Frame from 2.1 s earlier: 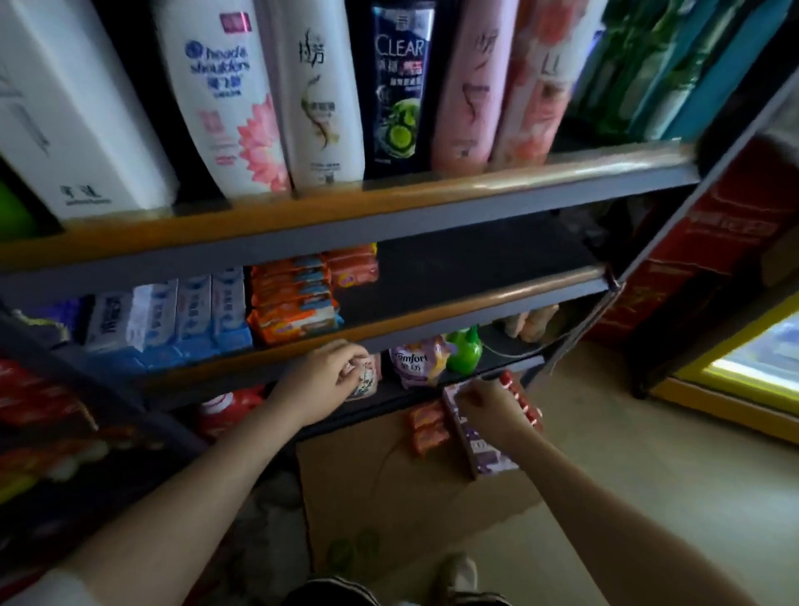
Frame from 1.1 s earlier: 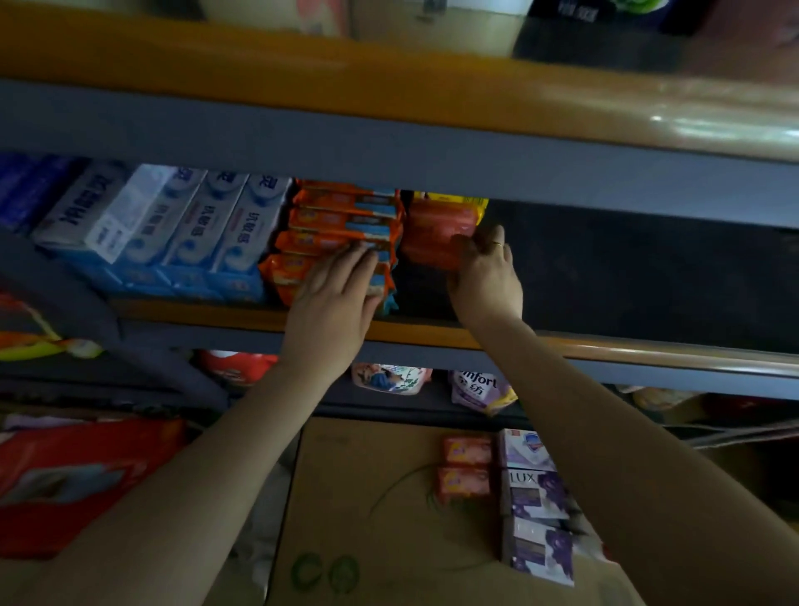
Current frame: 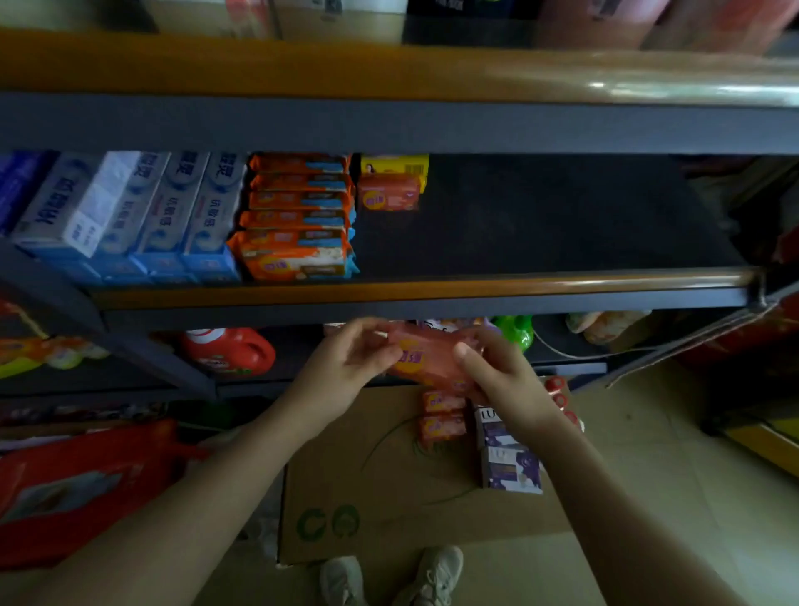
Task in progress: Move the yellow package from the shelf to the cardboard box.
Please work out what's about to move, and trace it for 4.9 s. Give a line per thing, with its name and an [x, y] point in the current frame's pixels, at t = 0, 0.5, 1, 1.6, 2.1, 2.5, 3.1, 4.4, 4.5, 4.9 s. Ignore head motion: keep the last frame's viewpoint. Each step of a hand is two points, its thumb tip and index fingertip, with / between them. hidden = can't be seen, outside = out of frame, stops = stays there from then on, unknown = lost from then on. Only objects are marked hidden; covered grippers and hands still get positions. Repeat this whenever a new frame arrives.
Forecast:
pink wrapped soap bar: [427, 355] [439, 419] [444, 458] [448, 458] [448, 458] [448, 458] [448, 458] [448, 458] [448, 458] hidden
pink wrapped soap bar: [388, 191] [388, 191] [388, 191] [388, 191] [388, 191] [380, 204] [448, 315] [479, 412] [462, 430] [450, 452]
left hand: [400, 344]/[400, 325] [423, 421]/[414, 410] [436, 459]/[420, 447] [396, 347]/[388, 329] [345, 307]/[321, 229] [346, 309]/[321, 230] [446, 322]/[428, 292] [461, 410]/[452, 413] [446, 426]/[438, 429] [437, 453]/[421, 445]
right hand: [450, 348]/[442, 349] [478, 394]/[479, 414] [470, 406]/[466, 411] [449, 321]/[436, 323] [401, 210]/[409, 164] [407, 220]/[401, 189] [455, 345]/[453, 310] [497, 381]/[504, 404] [498, 395]/[501, 410] [495, 408]/[489, 410]

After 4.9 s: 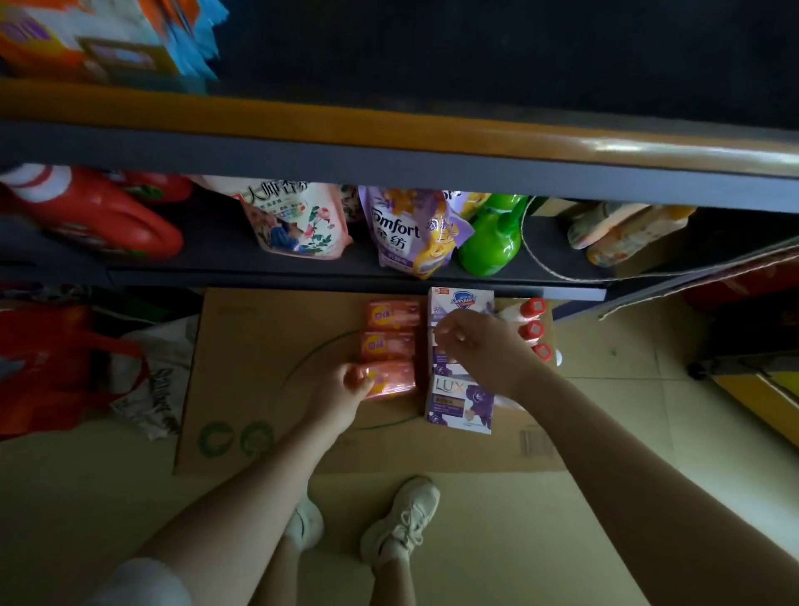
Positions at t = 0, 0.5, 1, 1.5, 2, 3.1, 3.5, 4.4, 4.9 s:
yellow soap package: outside outside outside outside outside [355, 263] [364, 299] [359, 437] [396, 422]
left hand: [372, 377]/[357, 364] [359, 344]/[334, 300] [214, 137]/outside [230, 148]/outside [226, 158]/outside [314, 256]/[315, 208] [355, 334]/[342, 270] [349, 431]/[331, 412] [383, 420]/[375, 418]
right hand: [442, 332]/[435, 334] [436, 320]/[429, 320] outside outside [303, 26]/outside [361, 298]/[382, 254] [356, 326]/[374, 254] [454, 372]/[450, 381] [445, 367]/[439, 369]

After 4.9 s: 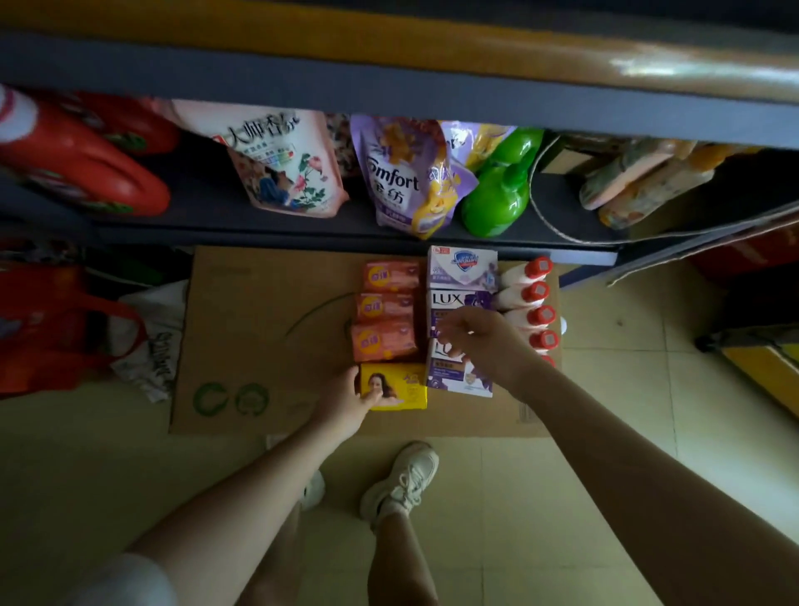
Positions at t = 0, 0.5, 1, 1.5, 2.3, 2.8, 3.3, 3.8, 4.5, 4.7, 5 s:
yellow soap package: outside outside outside outside [327, 33] [408, 226] [438, 292] [399, 376] [393, 376] [393, 384] [393, 384]
left hand: [380, 383]/[372, 382] [171, 76]/[157, 17] [216, 28]/outside outside outside [370, 189]/[381, 194] [396, 291]/[421, 234] [391, 392]/[381, 372] [357, 374]/[361, 375] [322, 251]/[333, 237] outside
right hand: [443, 328]/[437, 331] [339, 22]/[296, 6] outside outside [307, 139]/[320, 37] [456, 238]/[443, 222] [457, 364]/[480, 256] [473, 370]/[469, 378] [438, 321]/[430, 326] [419, 227]/[401, 219] outside

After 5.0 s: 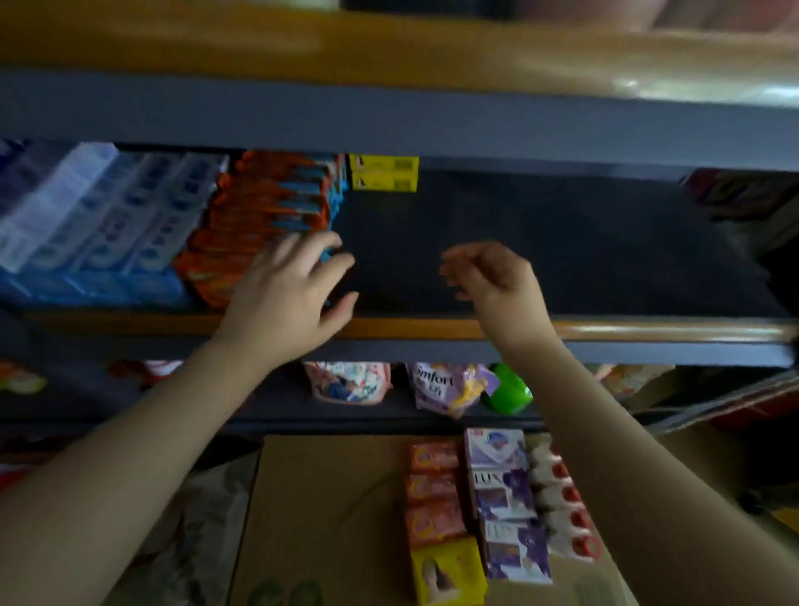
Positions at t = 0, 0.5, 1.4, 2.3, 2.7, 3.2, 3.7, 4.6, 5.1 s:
yellow soap package: [383, 162] [383, 162] [392, 218] [457, 411] [523, 509] [563, 562] outside outside outside
left hand: [350, 285]/[341, 258] [336, 267]/[319, 238] [328, 262]/[318, 237] [421, 387]/[435, 386] [486, 481]/[495, 459] [547, 588]/[537, 528] outside/[507, 605] [466, 484]/[483, 481] [370, 295]/[364, 256]
right hand: [458, 266]/[443, 259] [395, 193]/[413, 171] [394, 250]/[415, 224] [459, 461]/[496, 354] [568, 515]/[550, 449] [593, 584]/[590, 539] outside [554, 554]/[552, 553] [467, 274]/[453, 266]

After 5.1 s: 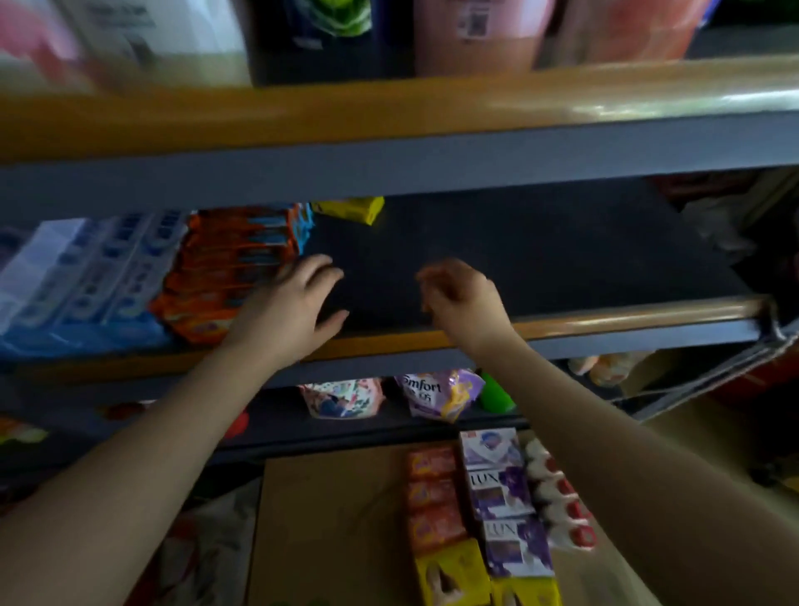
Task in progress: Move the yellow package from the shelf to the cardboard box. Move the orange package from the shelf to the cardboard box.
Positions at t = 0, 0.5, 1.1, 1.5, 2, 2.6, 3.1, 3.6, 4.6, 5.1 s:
yellow soap package: [348, 209] [348, 201] [357, 271] [377, 373] [413, 442] [457, 486] [538, 593] [535, 605] stops
left hand: [340, 317]/[331, 280] [316, 294]/[295, 266] [317, 288]/[298, 262] [354, 334]/[353, 325] [388, 392]/[391, 414] [424, 488]/[440, 449] [511, 588]/[508, 549] [469, 561]/[476, 545] [239, 422]/[234, 363] [153, 368]/[134, 289]
right hand: [428, 288]/[414, 282] [363, 220]/[388, 191] [372, 295]/[389, 282] [390, 435]/[399, 352] [430, 451]/[440, 414] [483, 521]/[476, 471] outside/[558, 569] outside [366, 408]/[357, 401] [225, 337]/[205, 281]

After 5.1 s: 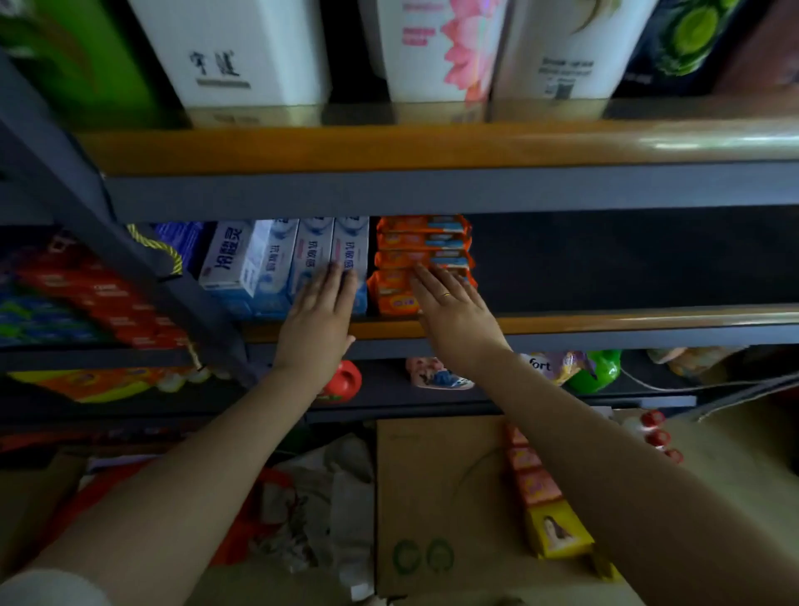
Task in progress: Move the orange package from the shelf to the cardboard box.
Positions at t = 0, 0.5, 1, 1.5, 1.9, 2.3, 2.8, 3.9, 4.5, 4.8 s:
orange and blue soap package: [406, 292] [441, 294] [453, 343] [530, 367] [552, 416] [556, 431] [603, 428] [478, 464] [467, 443] [469, 441]
left hand: [352, 333]/[347, 264] [352, 348]/[345, 274] [469, 352]/[453, 285] [522, 338]/[510, 320] [510, 376]/[523, 410] [516, 403]/[526, 442] [526, 386]/[523, 419] [477, 451]/[460, 465] [424, 434]/[429, 432] [419, 432]/[424, 430]
right hand: [425, 310]/[411, 262] [453, 299]/[459, 260] [471, 370]/[478, 335] [603, 371]/[584, 364] [612, 359]/[606, 395] [613, 387]/[609, 414] [628, 443]/[637, 382] [500, 474]/[492, 438] [472, 447]/[463, 417] [472, 423]/[464, 403]

